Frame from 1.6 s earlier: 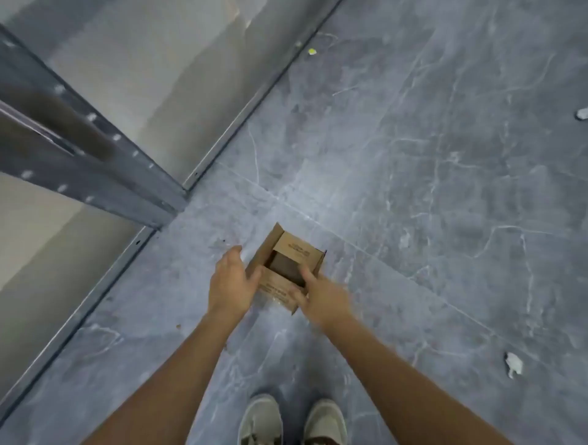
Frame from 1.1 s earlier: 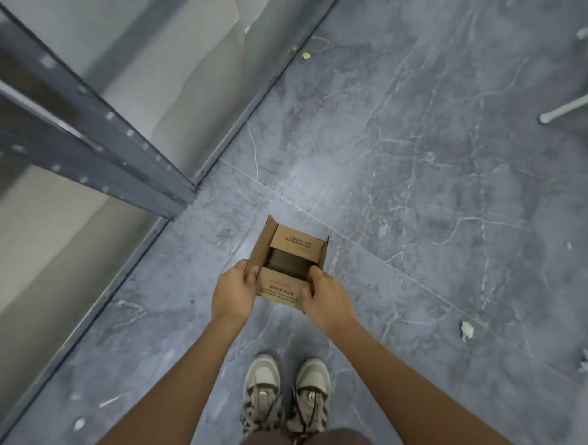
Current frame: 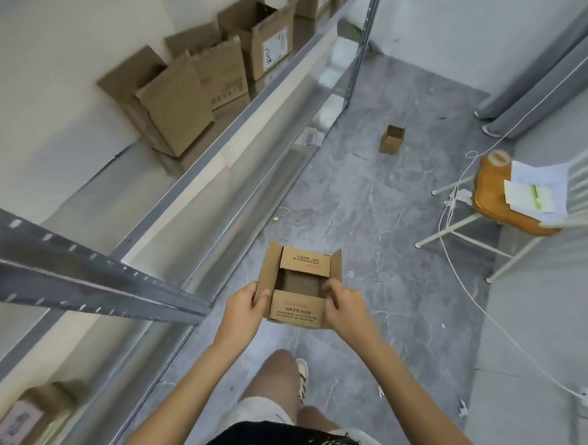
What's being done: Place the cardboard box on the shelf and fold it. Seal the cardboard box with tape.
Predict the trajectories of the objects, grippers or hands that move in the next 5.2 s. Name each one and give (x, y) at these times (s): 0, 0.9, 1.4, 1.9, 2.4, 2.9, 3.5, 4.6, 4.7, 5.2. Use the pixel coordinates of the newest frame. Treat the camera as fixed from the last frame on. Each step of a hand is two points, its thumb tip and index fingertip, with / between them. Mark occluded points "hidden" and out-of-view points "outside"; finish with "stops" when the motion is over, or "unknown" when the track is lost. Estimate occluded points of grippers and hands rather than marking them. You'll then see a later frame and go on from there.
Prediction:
small brown cardboard box with printed flaps: (301, 285) (291, 134) (257, 121) outside outside (87, 116) (96, 131) (105, 142) stops
left hand: (266, 288)/(262, 305) (272, 164)/(276, 169) (251, 182)/(247, 166) (160, 82)/(97, 19) (136, 97)/(87, 24) (102, 179)/(63, 156) (147, 160)/(96, 159) outside outside outside
right hand: (330, 295)/(324, 293) (315, 142)/(303, 142) (276, 131)/(257, 133) outside (162, 37)/outside (121, 129)/(89, 94) (116, 153)/(101, 142) (148, 172)/(96, 159) stops

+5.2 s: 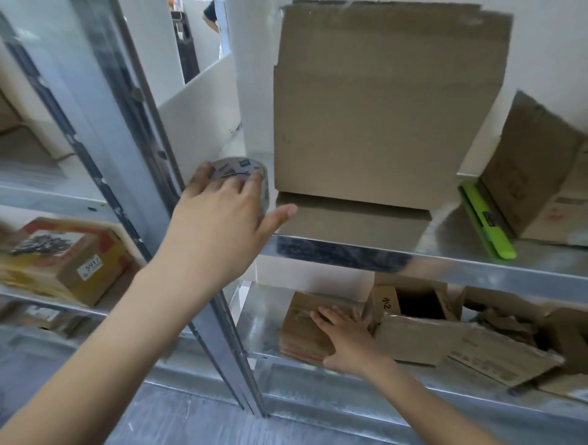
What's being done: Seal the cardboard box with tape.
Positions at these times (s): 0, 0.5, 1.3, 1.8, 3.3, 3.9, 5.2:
roll of clear tape with printed core: (237, 178) (244, 232) (309, 294) (311, 295) (315, 326) (328, 318) (322, 320)
left hand: (291, 205)/(249, 175) (240, 290)/(217, 287) (303, 291)/(307, 302) (309, 302)/(314, 302) (309, 311)/(315, 314) (314, 296)/(326, 303) (296, 309)/(312, 306)
right hand: (322, 353)/(311, 306) (320, 353)/(312, 307) (318, 319)/(321, 298) (305, 287)/(311, 277) (327, 325)/(319, 315) (345, 312)/(345, 314) (325, 333)/(328, 312)

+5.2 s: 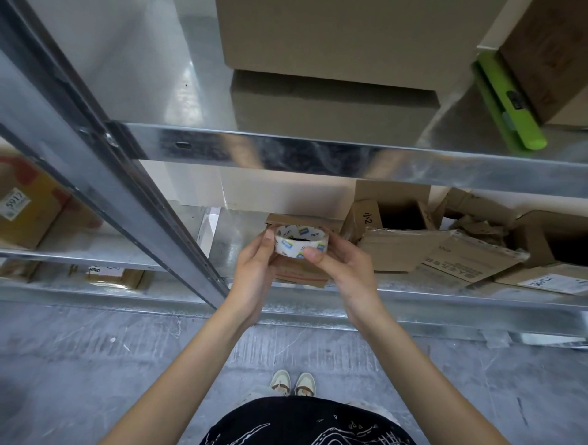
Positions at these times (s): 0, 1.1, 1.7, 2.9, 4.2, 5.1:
roll of clear tape with printed core: (301, 241) (308, 260) (286, 248) (279, 260) (291, 266) (288, 267)
left hand: (271, 233)/(289, 228) (322, 279)/(300, 229) (254, 230)/(288, 235) (268, 230)/(303, 266) (287, 235)/(296, 251) (292, 231)/(296, 245)
right hand: (305, 255)/(307, 234) (317, 250)/(307, 247) (303, 252)/(297, 241) (288, 281)/(287, 284) (300, 272)/(288, 277) (291, 280)/(283, 278)

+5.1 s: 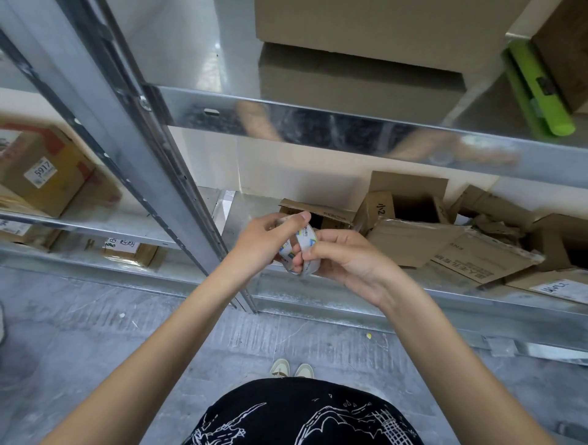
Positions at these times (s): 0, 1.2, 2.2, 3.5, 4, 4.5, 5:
roll of clear tape with printed core: (300, 246) (304, 247) (302, 263) (306, 262) (304, 263) (311, 268) (314, 266)
left hand: (306, 211)/(308, 226) (313, 249)/(323, 246) (307, 266)/(318, 265) (319, 262)/(327, 264) (317, 264)/(329, 265) (319, 268)/(332, 264) (321, 265)/(337, 263)
right hand: (302, 258)/(294, 256) (310, 250)/(310, 235) (302, 278)/(307, 267) (310, 258)/(309, 257) (315, 264)/(318, 267) (326, 265)/(322, 267) (329, 259)/(325, 263)

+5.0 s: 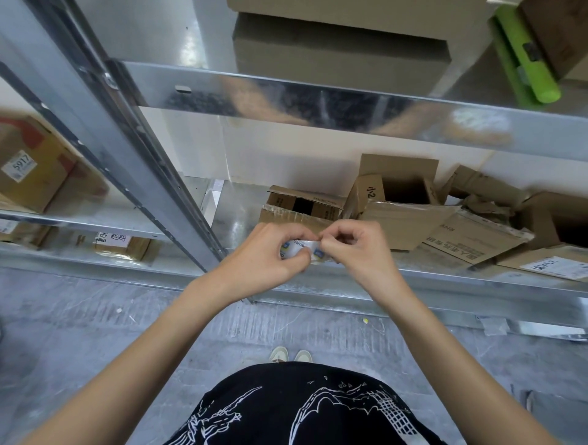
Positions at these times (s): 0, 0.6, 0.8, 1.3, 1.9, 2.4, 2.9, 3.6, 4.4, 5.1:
roll of clear tape with printed core: (302, 250) (300, 237) (301, 236) (295, 239) (299, 237) (307, 234) (287, 254) (282, 257) (278, 255) (305, 227)
left hand: (309, 249)/(325, 246) (313, 237)/(320, 225) (313, 238)/(317, 229) (309, 246)/(305, 250) (310, 239)/(314, 225) (312, 244)/(326, 224) (297, 228)/(295, 229) (286, 229)/(302, 239) (260, 225)/(270, 216) (281, 220)/(287, 206)
right hand: (316, 242)/(313, 247) (313, 228)/(313, 230) (318, 227)/(310, 232) (317, 239)/(312, 249) (318, 232)/(318, 236) (326, 220)/(323, 222) (343, 225)/(344, 215) (319, 245)/(313, 230) (286, 247)/(285, 251) (330, 213)/(331, 213)

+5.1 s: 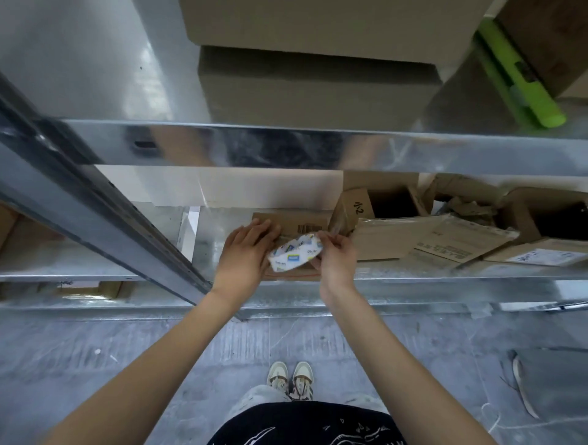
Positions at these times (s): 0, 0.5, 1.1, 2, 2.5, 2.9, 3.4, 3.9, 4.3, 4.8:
small brown cardboard box with printed flaps: (292, 243) (285, 250) (289, 252) (290, 252) (290, 252) (289, 253) stops
roll of clear tape with printed core: (296, 252) (287, 242) (275, 235) (272, 242) (272, 243) (273, 244) (274, 245) (273, 241) (289, 267) (296, 298)
left hand: (269, 248)/(273, 231) (271, 247)/(265, 236) (259, 242)/(262, 234) (258, 246)/(260, 227) (258, 246)/(260, 226) (259, 244)/(259, 226) (260, 245)/(263, 228) (257, 244)/(260, 229) (276, 274)/(275, 242) (290, 267)/(306, 260)
right hand: (320, 234)/(321, 235) (314, 236)/(314, 236) (327, 233)/(327, 237) (320, 245)/(319, 245) (319, 251)/(322, 257) (332, 253)/(324, 244) (306, 259)/(321, 235) (279, 272)/(291, 243) (280, 268)/(299, 230) (302, 305)/(300, 252)

